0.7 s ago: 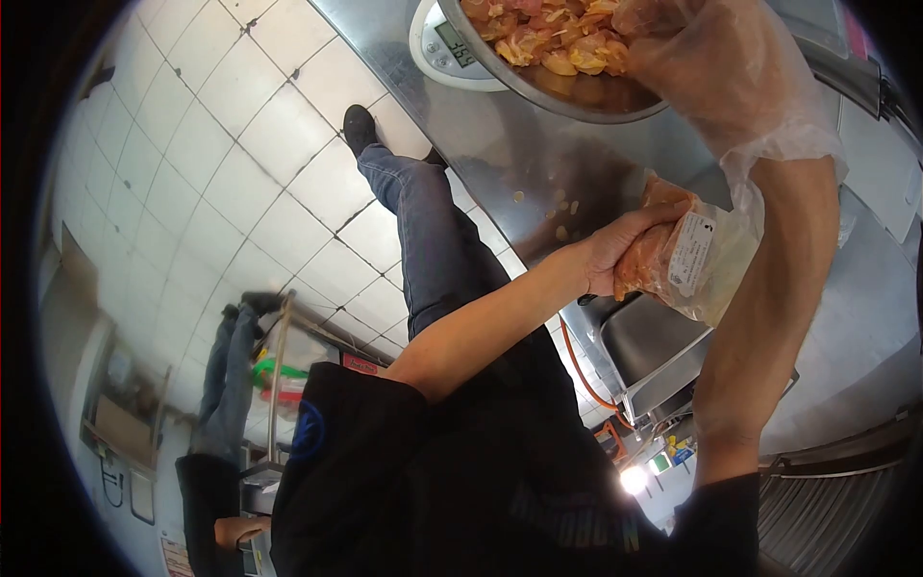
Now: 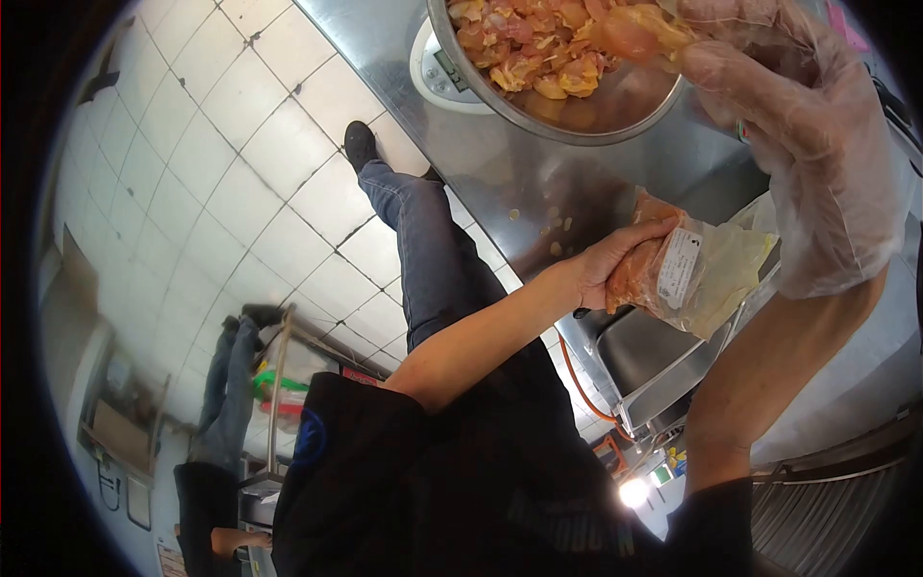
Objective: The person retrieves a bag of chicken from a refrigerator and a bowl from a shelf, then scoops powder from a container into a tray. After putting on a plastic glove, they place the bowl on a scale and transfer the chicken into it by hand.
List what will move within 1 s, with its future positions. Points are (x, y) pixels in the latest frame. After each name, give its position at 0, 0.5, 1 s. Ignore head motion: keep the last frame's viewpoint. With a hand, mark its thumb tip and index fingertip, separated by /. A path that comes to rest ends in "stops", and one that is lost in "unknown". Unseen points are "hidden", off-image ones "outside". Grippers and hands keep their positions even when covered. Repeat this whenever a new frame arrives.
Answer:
right hand: (766, 80)/(724, 26) (573, 32)/outside outside

